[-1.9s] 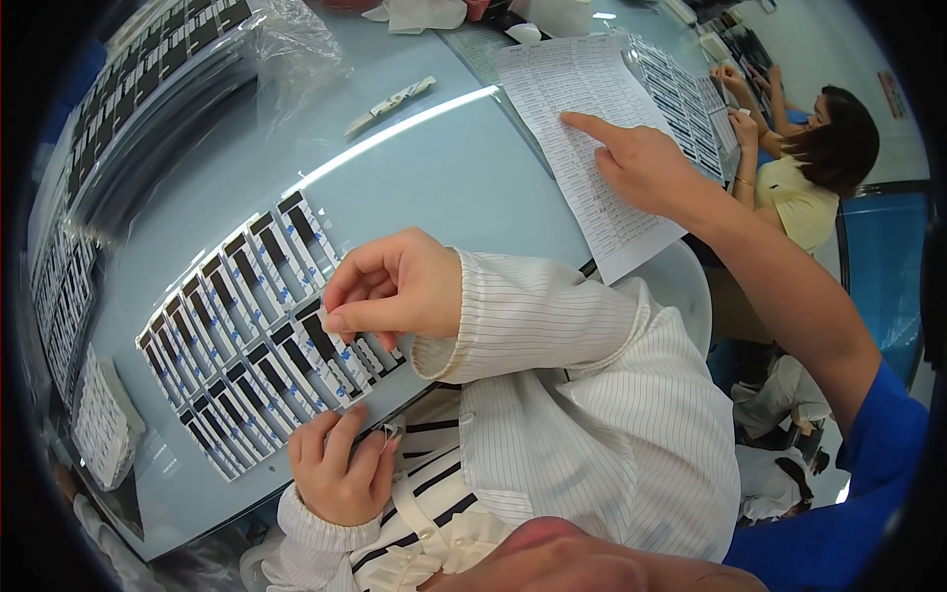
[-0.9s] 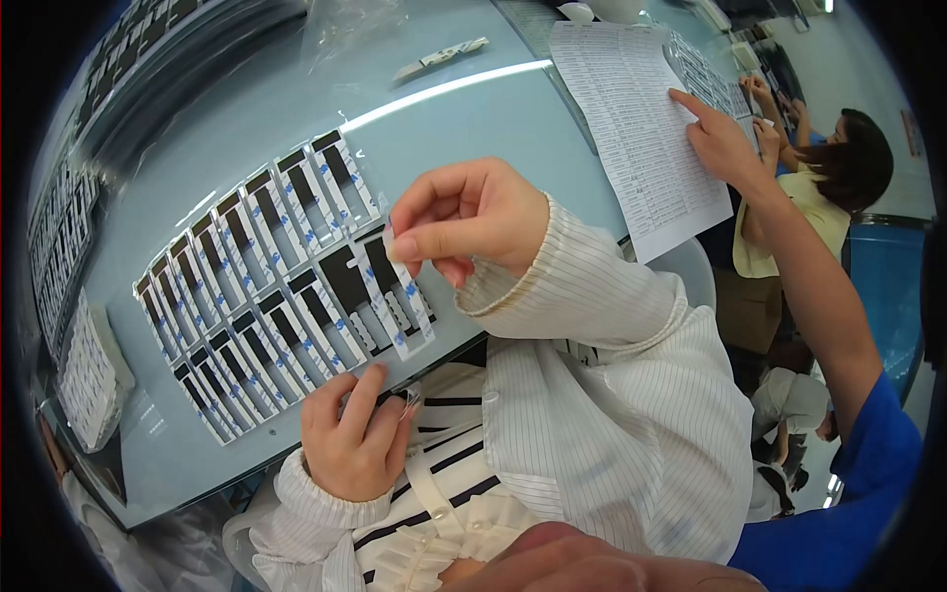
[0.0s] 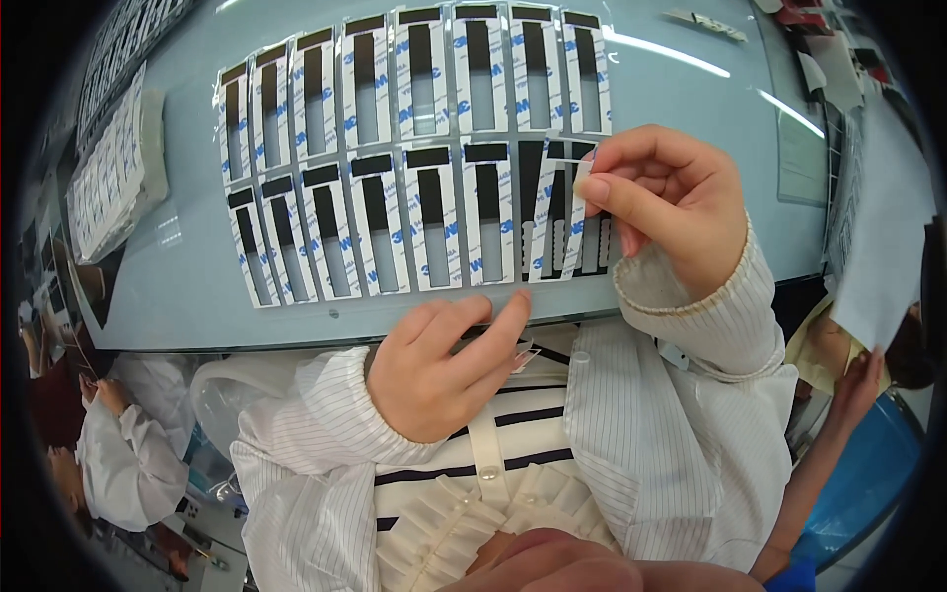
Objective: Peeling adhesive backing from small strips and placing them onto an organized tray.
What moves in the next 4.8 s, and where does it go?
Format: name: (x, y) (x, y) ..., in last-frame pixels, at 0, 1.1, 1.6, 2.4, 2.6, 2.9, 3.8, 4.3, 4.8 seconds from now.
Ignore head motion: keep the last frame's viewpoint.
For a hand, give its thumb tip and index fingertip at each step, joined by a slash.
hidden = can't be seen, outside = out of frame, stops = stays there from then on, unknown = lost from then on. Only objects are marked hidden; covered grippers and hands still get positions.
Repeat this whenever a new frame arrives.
white backing liner scrap: (522, 357) (526, 360) (528, 367) (524, 374) (524, 362) (522, 362) (541, 357) stops
left hand: (505, 357)/(495, 335) (508, 357)/(488, 345) (508, 358)/(485, 349) (503, 357)/(475, 355) (506, 353)/(474, 349) (503, 353)/(475, 349) (521, 353)/(498, 345) (517, 358)/(495, 364) (517, 360)/(500, 363)
right hand: (592, 188)/(585, 172) (577, 193)/(575, 171) (580, 194)/(578, 172) (578, 192)/(575, 170) (578, 191)/(573, 169) (578, 195)/(574, 171) (588, 193)/(584, 171) (587, 181)/(583, 166) (589, 190)/(594, 135)

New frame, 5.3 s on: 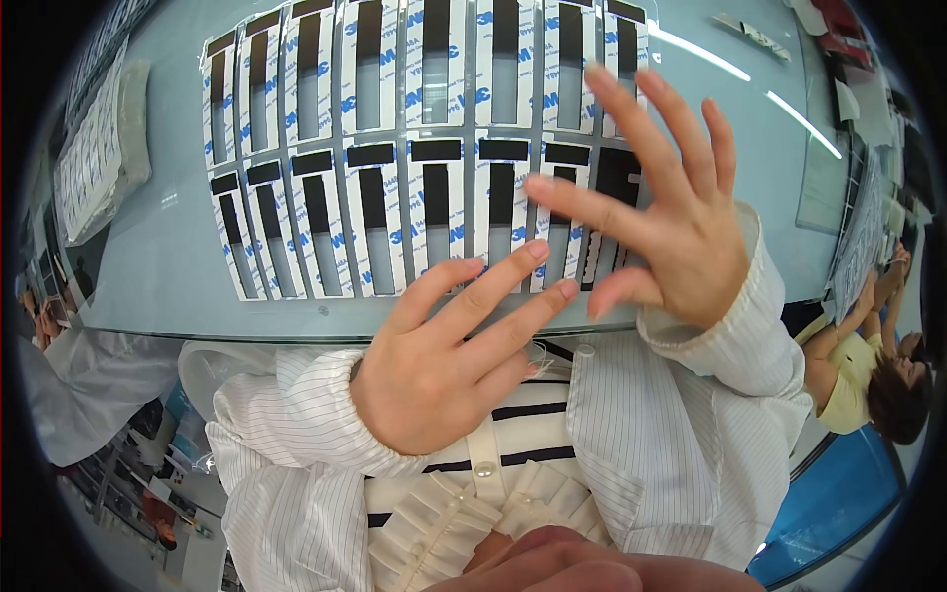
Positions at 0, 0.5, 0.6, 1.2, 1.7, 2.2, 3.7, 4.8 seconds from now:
white 3M adhesive frame strip: hidden hidden hidden (522, 401) (534, 378) (595, 357) (631, 232) (625, 228)
white backing liner scrap: (539, 357) (522, 379) (522, 384) (547, 452) (559, 448) (537, 370) (586, 373) (587, 377)
left hand: (511, 365)/(502, 360) (494, 396)/(483, 381) (490, 410)/(484, 390) (514, 440)/(527, 419) (528, 426)/(532, 402) (507, 409)/(516, 385) (514, 362)/(537, 349) (521, 358)/(536, 353)
right hand: (576, 321)/(548, 182) (608, 365)/(576, 230) (575, 384)/(532, 317) (543, 385)/(516, 378) (576, 400)/(560, 361) (623, 366)/(633, 359) (652, 246)/(648, 223) (652, 235)/(649, 214)

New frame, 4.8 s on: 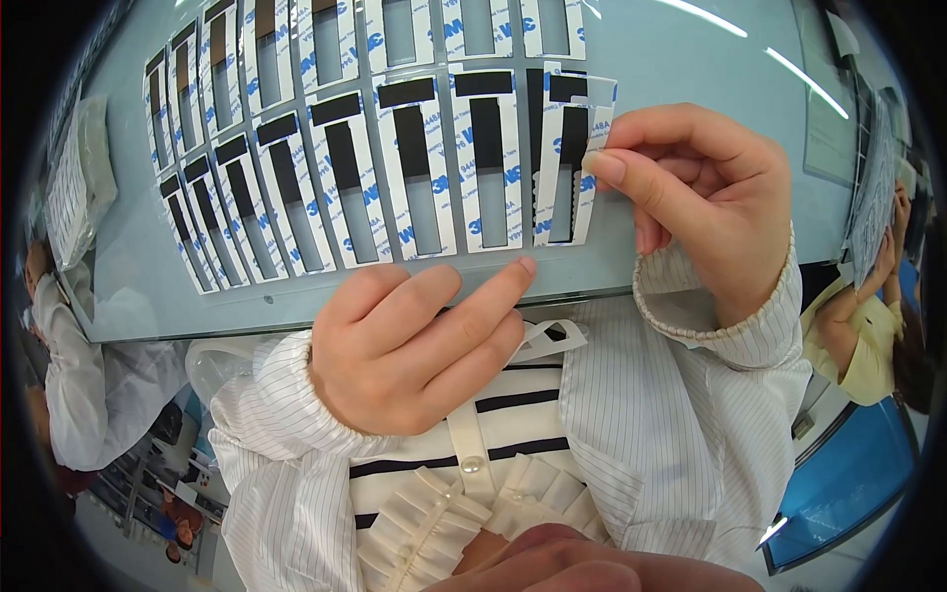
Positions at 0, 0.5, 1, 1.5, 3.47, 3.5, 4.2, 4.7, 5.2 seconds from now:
white 3M adhesive frame strip: (571, 160) (578, 159) (562, 164) (561, 161) (555, 167) (556, 166) (557, 163) (552, 164) (553, 152)
left hand: (474, 322)/(487, 315) (472, 328)/(490, 315) (468, 322)/(477, 317) (469, 318)/(472, 316) (497, 320)/(493, 319) (499, 319)/(495, 318) (495, 316)/(487, 338) stops
right hand: (604, 165)/(599, 141) (605, 168)/(602, 139) (593, 173)/(592, 144) (591, 165)/(588, 141) (603, 170)/(603, 148) (602, 168)/(602, 148) (603, 167)/(605, 150) (597, 165)/(602, 146) (613, 169)/(632, 118)

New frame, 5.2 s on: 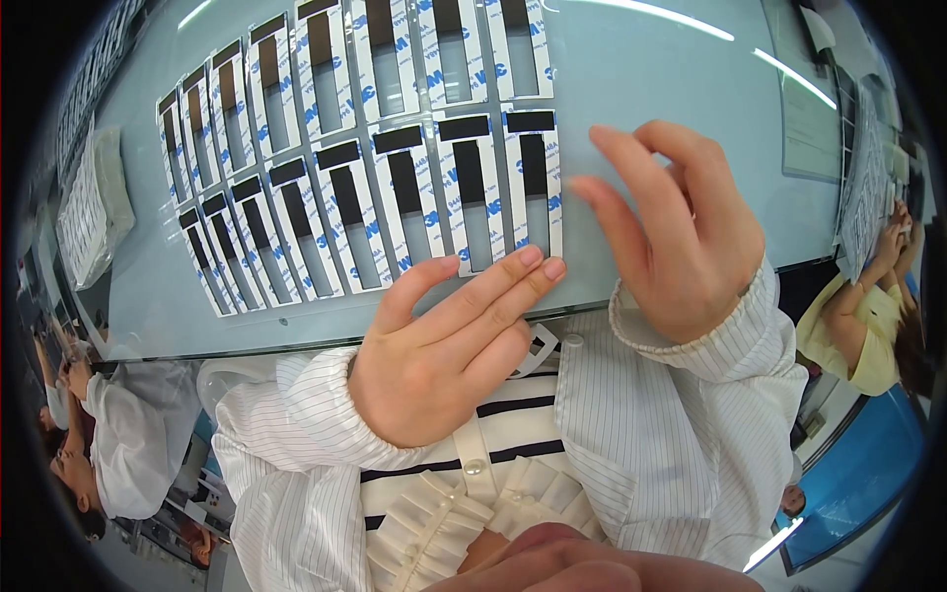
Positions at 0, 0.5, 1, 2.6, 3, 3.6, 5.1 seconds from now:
white 3M adhesive frame strip: (471, 192) (471, 192) (471, 192) (471, 192) (471, 192) (507, 170) hidden
white 3M adhesive frame strip: (534, 185) (534, 185) (534, 185) (534, 185) (534, 185) (556, 178) hidden
left hand: (494, 328)/(487, 348) (493, 330)/(490, 340) (493, 320)/(493, 326) (204, 280)/(160, 242) (266, 262)/(194, 225) (254, 246)/(217, 193) unknown
right hand: (593, 186)/(604, 136) (573, 218)/(555, 116) (558, 235)/(518, 108) (798, 284)/(804, 279) (799, 262)/(827, 247) (540, 134)/(550, 96) (561, 125)/(571, 132)

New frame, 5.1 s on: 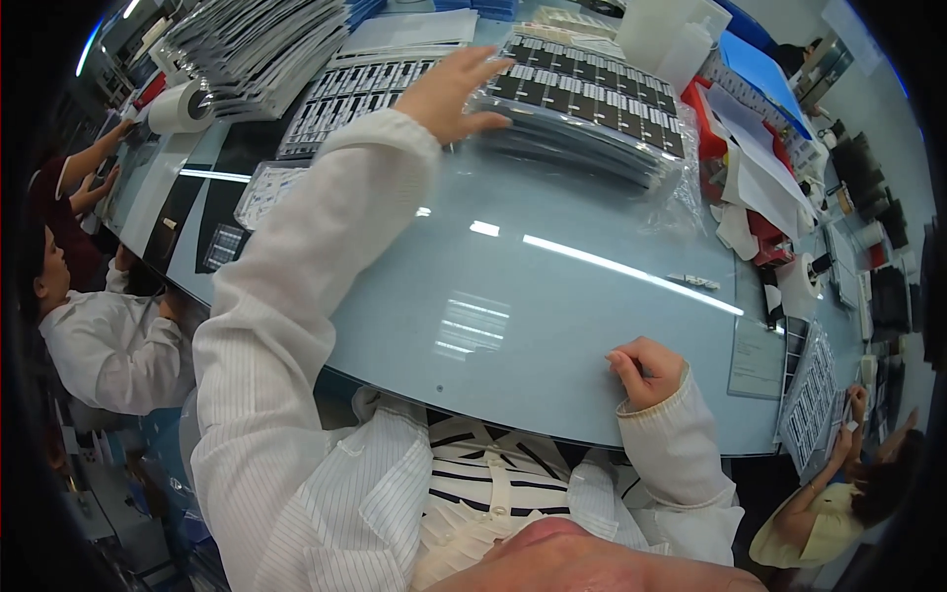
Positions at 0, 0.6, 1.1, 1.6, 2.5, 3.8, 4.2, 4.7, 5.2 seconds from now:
clear sheet of bare black parts: (589, 86) (589, 84) (586, 68) (562, 304) (559, 342) (541, 339) stops
liner row of white 3M adhesive frames: hidden hidden hidden hidden hidden (424, 359) (426, 366) (436, 366) (437, 375)
white 3M adhesive frame strip: hidden hidden hidden hidden hidden hidden hidden (491, 400) (486, 426)
left hand: (495, 113)/(500, 62) (508, 94)/(530, 81) (515, 67)/(513, 54) (550, 443)/(559, 420) (489, 377)/(493, 309) (457, 414)/(460, 406) (478, 375)/(479, 340) (478, 388)/(469, 371) (475, 411)/(474, 393)
right hand: (614, 355)/(615, 360) (602, 359)/(610, 361) (605, 355)/(612, 354) (602, 363)/(602, 314) (651, 321)/(646, 272) (519, 354)/(502, 350) (500, 385)/(490, 366) (525, 383)/(516, 379) (491, 396)/(482, 402)

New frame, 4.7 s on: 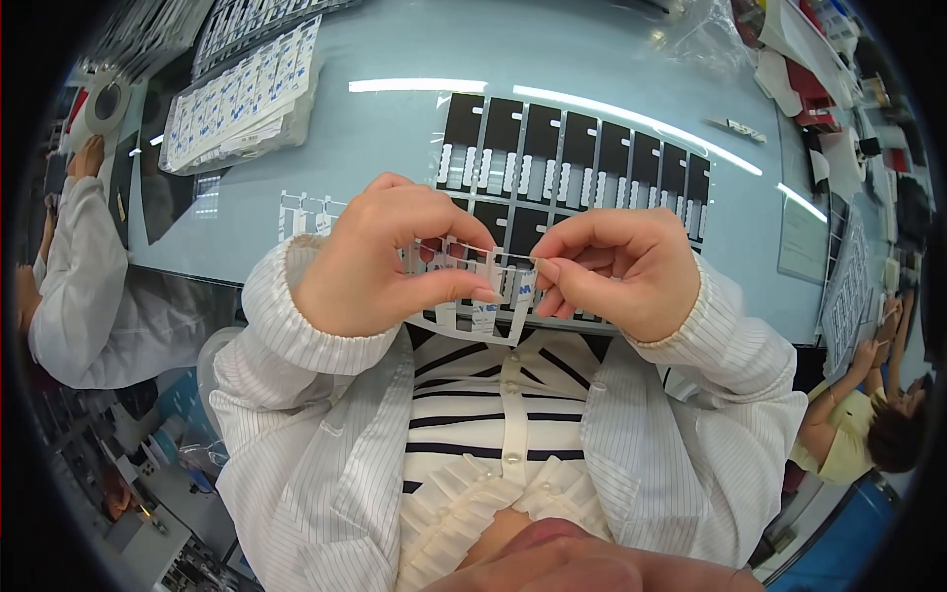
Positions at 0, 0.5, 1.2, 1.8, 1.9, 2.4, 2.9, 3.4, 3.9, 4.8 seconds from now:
liner row of white 3M adhesive frames: (422, 266) (425, 280) (381, 283) (354, 246) (360, 242) (374, 208) (381, 265) (412, 277) (414, 278) (419, 279)
white 3M adhesive frame strip: (507, 300) (506, 341) (466, 274) (453, 237) (454, 250) (459, 370) (485, 144) (483, 156) stops
left hand: (486, 286)/(470, 264) (486, 323)/(481, 299) (437, 257)/(429, 237) (394, 211)/(395, 190) (384, 205)/(377, 192) (388, 154)/(359, 164) (416, 235)/(397, 222) (420, 259)/(400, 239) (420, 260)/(397, 239) (414, 259)/(388, 241)
right hand: (552, 270)/(537, 265) (506, 297)/(494, 302) (503, 252)/(498, 229) (512, 256)/(482, 242) (509, 263)/(482, 252) (512, 367)/(490, 376) (511, 112)/(509, 105) (510, 130)/(508, 120) stops

